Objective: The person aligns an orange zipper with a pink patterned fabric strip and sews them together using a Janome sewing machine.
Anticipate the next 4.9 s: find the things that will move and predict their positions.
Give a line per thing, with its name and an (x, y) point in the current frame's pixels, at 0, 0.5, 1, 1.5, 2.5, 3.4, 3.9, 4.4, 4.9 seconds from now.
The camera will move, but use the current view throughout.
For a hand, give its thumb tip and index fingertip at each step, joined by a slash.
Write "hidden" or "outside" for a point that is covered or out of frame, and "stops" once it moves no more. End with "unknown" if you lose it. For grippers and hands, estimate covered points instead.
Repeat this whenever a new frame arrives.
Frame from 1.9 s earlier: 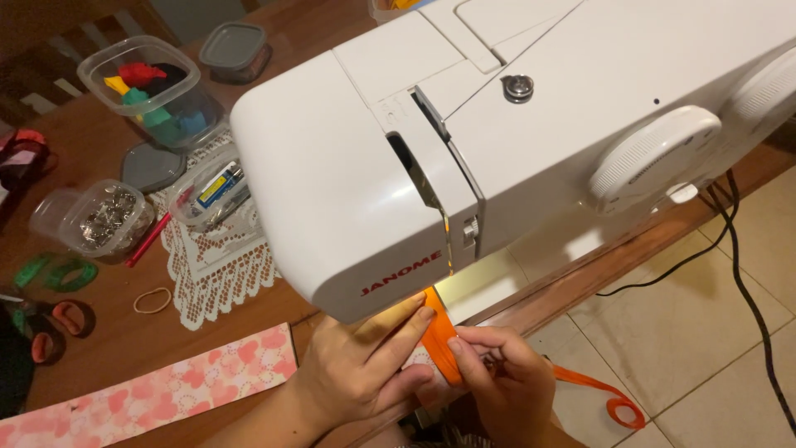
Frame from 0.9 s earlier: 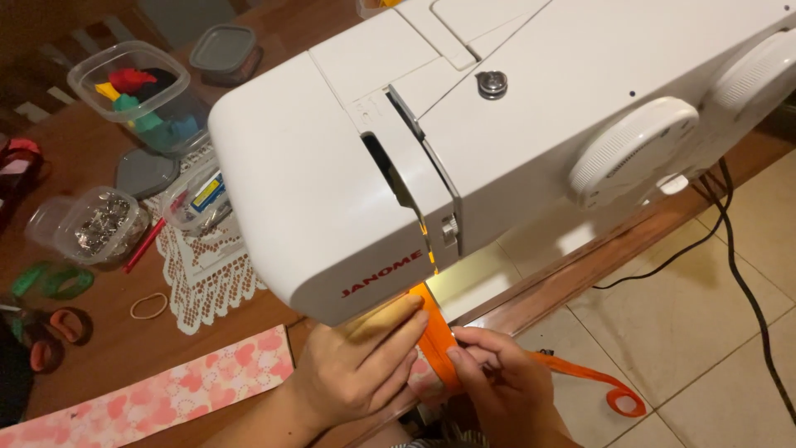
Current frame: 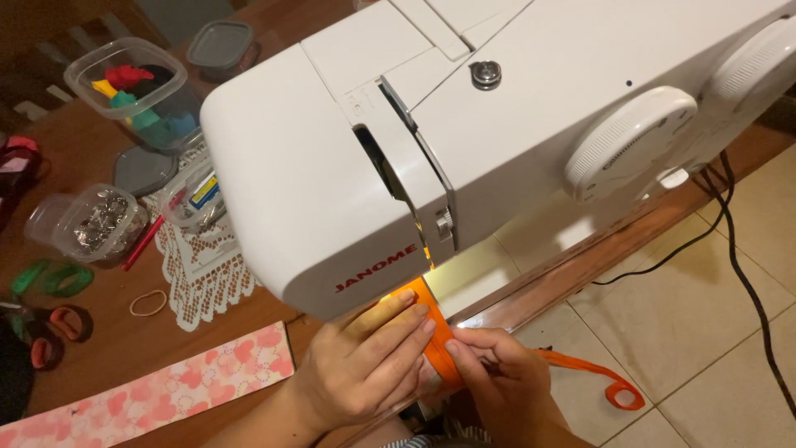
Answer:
pink heart-patterned fabric strip: (427, 377) (428, 376) (412, 353) (413, 365) (420, 376) (421, 373) (417, 367) (418, 366) (421, 374)
left hand: (422, 359)/(430, 327) (422, 358)/(423, 318) (418, 360)/(417, 306) (407, 345)/(403, 293) (414, 361)/(423, 327) (406, 356)/(419, 319) (409, 351)/(413, 307) (403, 341)/(405, 293) (407, 352)/(423, 312)
right hand: (454, 350)/(453, 337) (455, 347)/(450, 332) (455, 347)/(450, 330) (454, 345)/(450, 328) (450, 352)/(445, 337) (455, 353)/(449, 335) (456, 351)/(454, 330) (456, 345)/(456, 326) (462, 364)/(470, 326)

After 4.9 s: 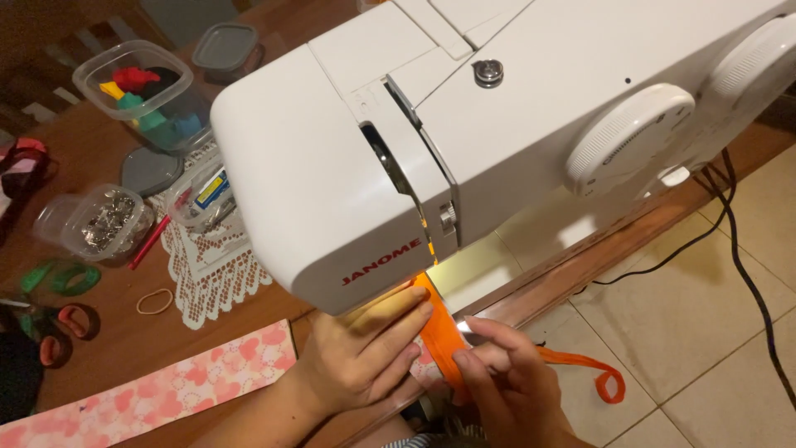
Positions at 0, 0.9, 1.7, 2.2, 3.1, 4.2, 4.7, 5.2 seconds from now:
orange zipper: (443, 339) (445, 336) (442, 333) (439, 331) (434, 326) (435, 302) (432, 307) (438, 308)
pink heart-patterned fabric strip: (424, 370) (431, 377) (432, 376) (427, 371) (420, 366) (403, 314) stops
left hand: (411, 347)/(426, 308) (427, 357)/(436, 323) (420, 348)/(430, 314) (416, 351)/(423, 304) (403, 322)/(407, 295) (367, 247)/(359, 240) (356, 243)/(354, 221) (354, 249)/(355, 219)
right hand: (465, 360)/(472, 323) (460, 350)/(456, 330) (461, 347)/(456, 327) (461, 344)/(459, 322) (463, 340)/(463, 324) (669, 158)/(650, 176) unknown

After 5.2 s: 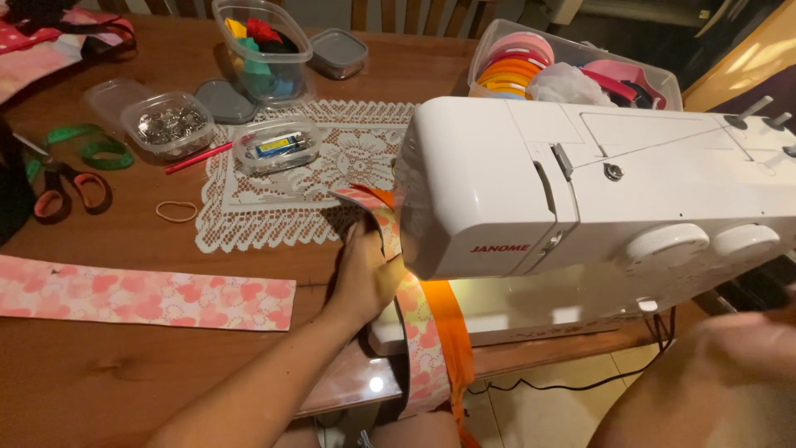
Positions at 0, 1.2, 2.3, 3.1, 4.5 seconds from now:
orange zipper: (449, 329) (431, 316) (405, 299) (353, 336) (432, 306)
pink heart-patterned fabric strip: (417, 324) (418, 330) (376, 310) (313, 332) (411, 338)
left hand: (406, 252)/(412, 230) (406, 269)/(374, 293) (399, 275)/(390, 268) (346, 324)/(338, 301) (380, 211)/(380, 230)

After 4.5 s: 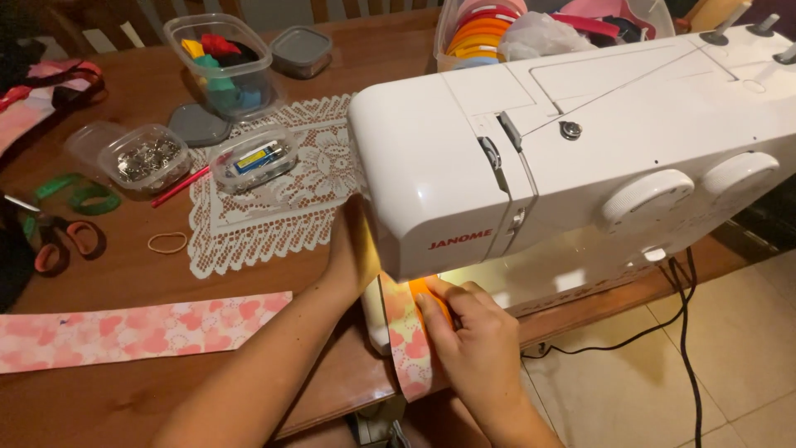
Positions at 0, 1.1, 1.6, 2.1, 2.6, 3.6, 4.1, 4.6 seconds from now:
orange zipper: (423, 294) (439, 320) (441, 313) (439, 334) (441, 337) (441, 334) (440, 331) (438, 323)
pink heart-patterned fabric strip: (405, 330) (415, 339) (422, 344) (423, 341) (417, 351) stops
left hand: (358, 206)/(361, 225) (414, 288)/(402, 229) (392, 328)/(427, 294) (396, 326)/(433, 295) (400, 328)/(440, 300) (431, 350)/(439, 304) (427, 343)/(434, 298) (423, 334)/(432, 289)
right hand: (424, 299)/(426, 283) (480, 286)/(491, 288) (455, 324)/(466, 330) (444, 343)/(452, 345) (454, 342)/(444, 328) (449, 343)/(452, 327) (452, 337)/(455, 321) (451, 330)/(454, 316)

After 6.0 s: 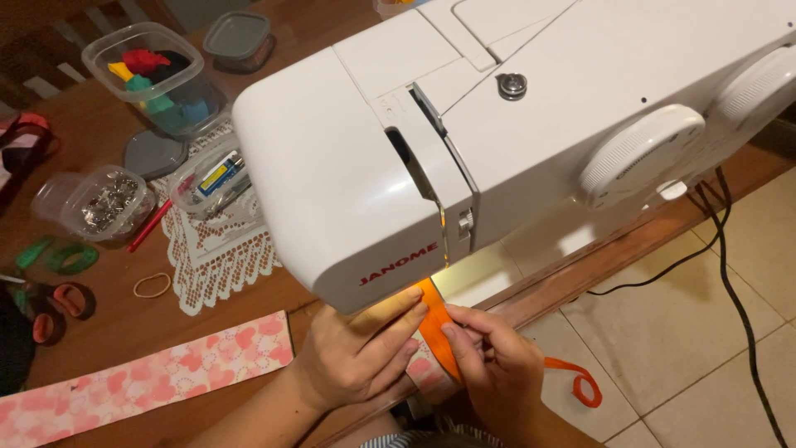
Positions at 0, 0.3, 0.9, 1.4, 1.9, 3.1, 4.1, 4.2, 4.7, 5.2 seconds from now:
left hand: (406, 342)/(420, 308) (409, 341)/(416, 304) (402, 346)/(408, 291) (405, 350)/(421, 312) (416, 357)/(428, 319) (406, 347)/(415, 308) (402, 340)/(413, 303) (405, 352)/(418, 315) (417, 364)/(426, 322) (421, 361)/(428, 323)

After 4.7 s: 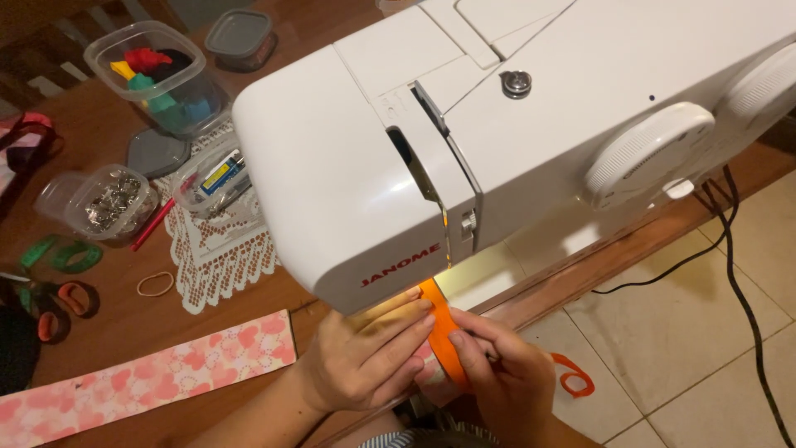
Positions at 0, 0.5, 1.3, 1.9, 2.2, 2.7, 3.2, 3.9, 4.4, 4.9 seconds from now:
orange zipper: (444, 332) (444, 331) (440, 328) (435, 323) (430, 316) (440, 329) (440, 329) (441, 331) (440, 328) (437, 326)
left hand: (422, 363)/(430, 321) (425, 360)/(432, 322) (424, 358)/(425, 306) (415, 353)/(415, 292) (413, 352)/(410, 287) (418, 338)/(429, 306) (415, 341)/(431, 308) (418, 339)/(431, 309) (414, 340)/(427, 309) (417, 349)/(423, 301)

